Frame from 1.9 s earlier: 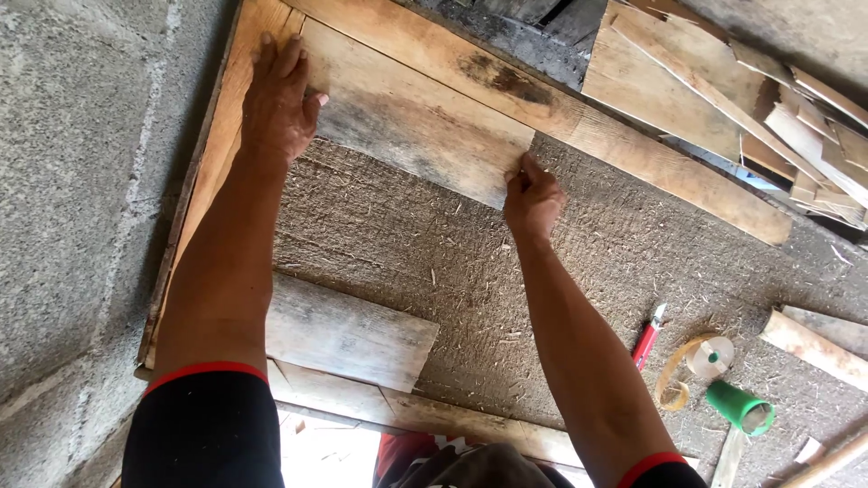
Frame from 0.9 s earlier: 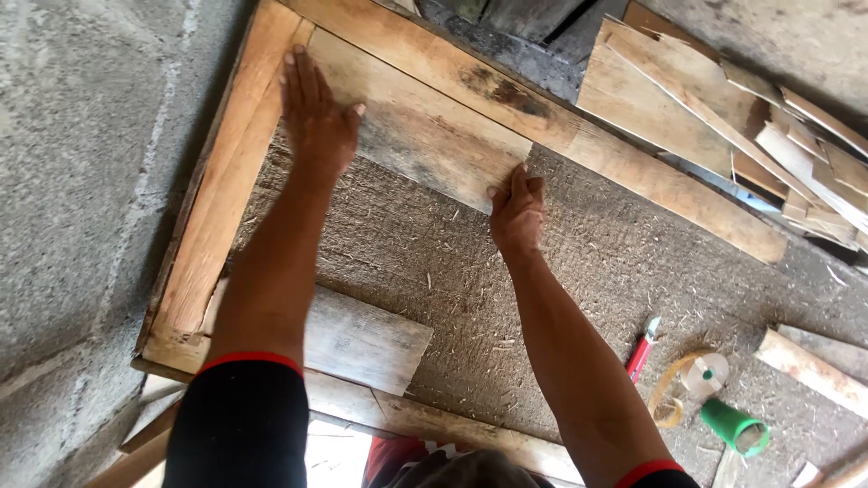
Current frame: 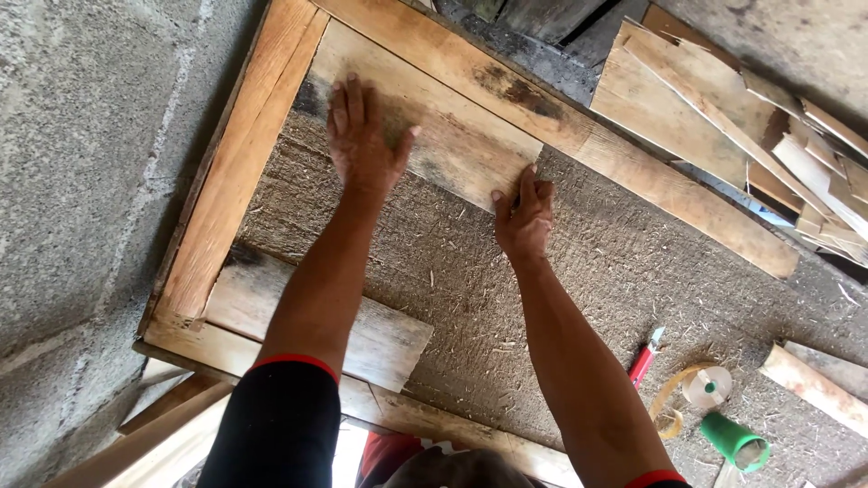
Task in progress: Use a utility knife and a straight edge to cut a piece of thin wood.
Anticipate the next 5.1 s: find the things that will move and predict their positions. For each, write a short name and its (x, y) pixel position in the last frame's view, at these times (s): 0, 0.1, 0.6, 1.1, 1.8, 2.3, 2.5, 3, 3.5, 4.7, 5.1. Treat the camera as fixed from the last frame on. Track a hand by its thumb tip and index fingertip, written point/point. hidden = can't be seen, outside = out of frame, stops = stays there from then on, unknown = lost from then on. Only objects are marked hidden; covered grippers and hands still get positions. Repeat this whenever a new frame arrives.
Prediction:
short strip of brown paper tape: hidden hidden hidden hidden hidden hidden hidden (628, 401) (652, 422) (752, 437) (732, 412)
left hand: (417, 123)/(364, 78) (407, 123)/(357, 79) (403, 126)/(341, 71) (397, 126)/(344, 69) (465, 197)/(460, 161) (490, 186)/(471, 168) (494, 194)/(473, 169) (600, 381)/(598, 367) (649, 413)/(626, 411) (750, 438)/(751, 437) (728, 408)/(714, 391)
right hand: (493, 193)/(530, 164) (492, 193)/(531, 164) (491, 189)/(527, 164) (485, 192)/(526, 163) (514, 216)/(542, 186) (557, 443)/(561, 422) (607, 446)/(608, 433) (634, 405)/(638, 404) (673, 438)/(676, 439) (755, 443)/(754, 439) (738, 417)/(754, 424)

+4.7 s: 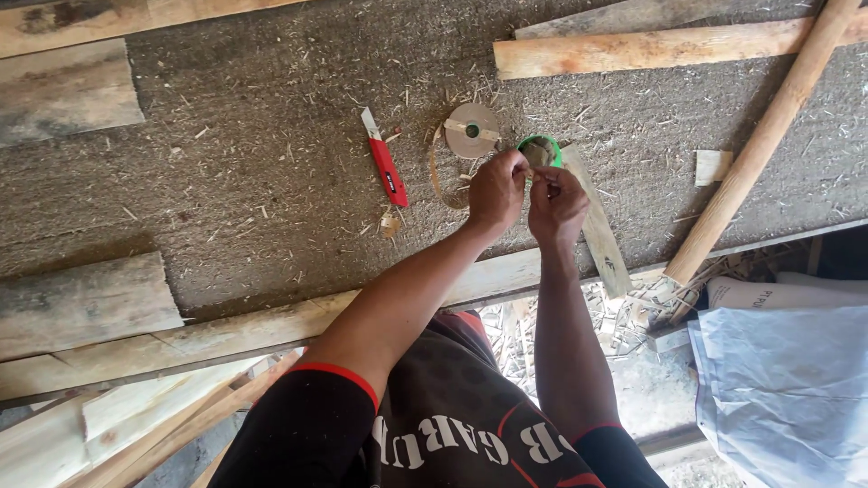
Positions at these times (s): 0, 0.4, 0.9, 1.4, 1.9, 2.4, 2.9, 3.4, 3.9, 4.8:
short strip of brown paper tape: (530, 169) (531, 160) (537, 160) (532, 157) (524, 156) (518, 153) (439, 188) (288, 239) (177, 249) (156, 227)
left hand: (525, 172)/(525, 170) (522, 158)/(501, 150) (526, 152)/(491, 156) (524, 149)/(510, 132) (520, 149)/(512, 128) (503, 150)/(497, 133) (429, 187)/(415, 164) (273, 242)/(259, 222) (176, 249)/(153, 226) (9, 149)/outside
right hand: (540, 174)/(540, 170) (541, 161)/(558, 156) (549, 165)/(566, 166) (542, 159)/(560, 150) (533, 156)/(553, 154) (538, 159)/(551, 157) (452, 187)/(452, 190) (307, 233)/(310, 237) (183, 254)/(183, 233) (156, 225)/(161, 224)

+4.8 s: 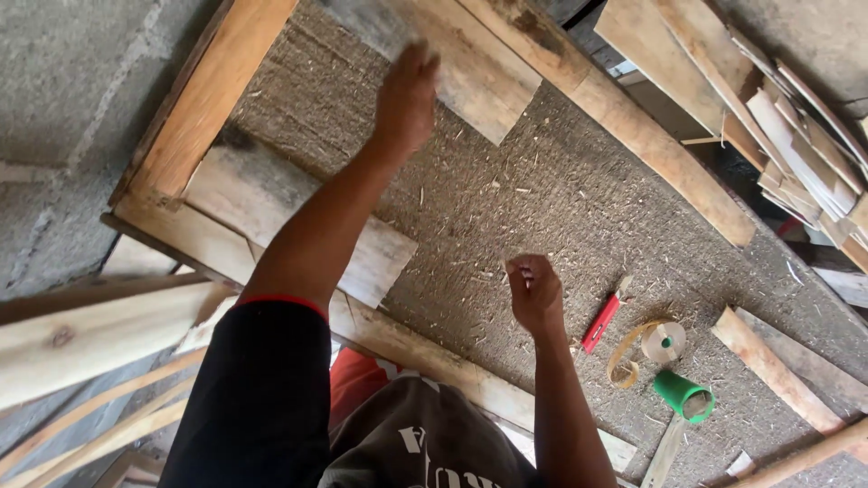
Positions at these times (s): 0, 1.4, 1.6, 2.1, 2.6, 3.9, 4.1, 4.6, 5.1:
short strip of brown paper tape: (507, 264) (504, 101) (502, 47) (469, 3) (465, 3) outside (475, 10) hidden hidden
left hand: (432, 81)/(435, 54) (452, 25)/outside (453, 26)/outside (457, 24)/outside (455, 26)/outside (454, 24)/outside (464, 22)/outside (469, 45)/(479, 1) (474, 23)/outside
right hand: (514, 267)/(513, 266) (512, 96)/(505, 103) (512, 43)/(505, 50) (478, 1)/outside (482, 7)/outside (455, 38)/(484, 5) (473, 59)/(492, 25) (483, 262)/(497, 231) (518, 419)/(533, 401)

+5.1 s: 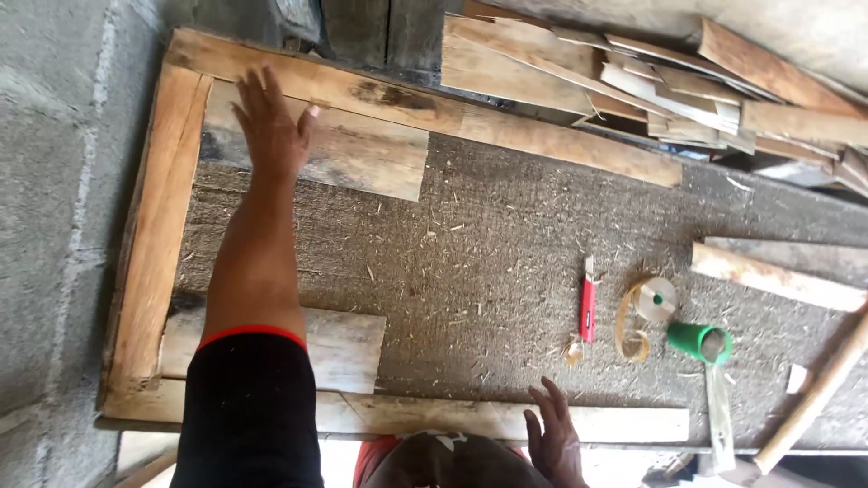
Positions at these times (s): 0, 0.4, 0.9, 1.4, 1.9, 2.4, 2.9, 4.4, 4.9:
short strip of brown paper tape: hidden hidden hidden (577, 341) (604, 345) (620, 356) (656, 359) (680, 308) (696, 311)
left hand: (320, 106)/(271, 65) (439, 267)/(423, 227) (493, 361)/(470, 330) (522, 385)/(504, 353) (584, 369)/(563, 356) (606, 347)/(604, 344) (660, 361)/(659, 355) (682, 302)/(643, 291) (691, 304)/(682, 285)
right hand: (528, 413)/(532, 390) (551, 396)/(554, 392) (648, 348)/(646, 341) (579, 343)/(584, 339) (614, 354)/(614, 352) (649, 370)/(650, 368) (658, 366)/(654, 361) (689, 316)/(707, 314) (703, 318)/(718, 312)

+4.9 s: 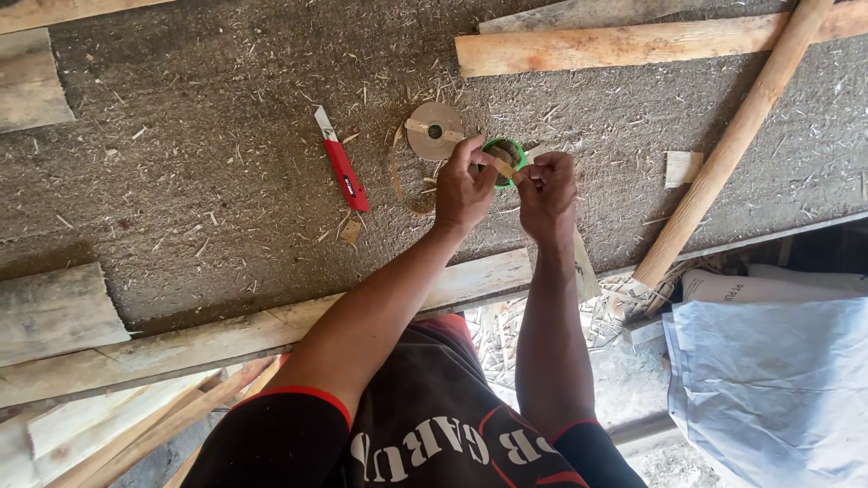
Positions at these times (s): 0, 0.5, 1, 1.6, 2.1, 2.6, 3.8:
short strip of brown paper tape: (506, 169) (506, 170) (497, 166) (489, 167) (420, 196) (248, 239) (153, 249)
left hand: (494, 162)/(480, 137) (494, 161)/(488, 137) (481, 158)/(468, 140) (479, 158)/(469, 142) (410, 192)/(393, 168) (229, 243)/(200, 217) outside
right hand: (519, 175)/(537, 161) (541, 170)/(543, 159) (507, 169)/(529, 156) (499, 161)/(518, 158) (429, 198)/(428, 186) (270, 239)/(275, 236) (158, 241)/(157, 238)

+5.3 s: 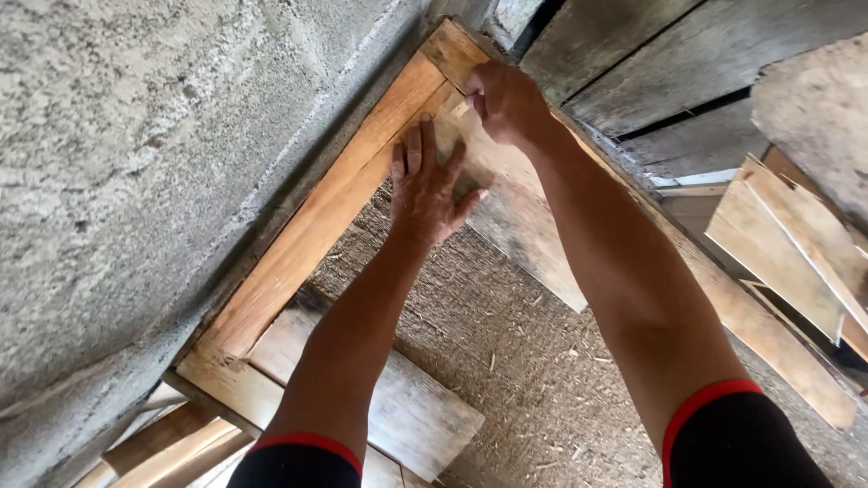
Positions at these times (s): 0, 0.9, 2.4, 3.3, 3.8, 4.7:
short strip of brown paper tape: (461, 107) (448, 96) (446, 95) (448, 96) hidden hidden
right hand: (472, 103)/(474, 99) (450, 94)/(463, 80) (450, 80)/(479, 79) (453, 75)/(479, 75) (452, 86)/(484, 76) (531, 479)/(544, 456)

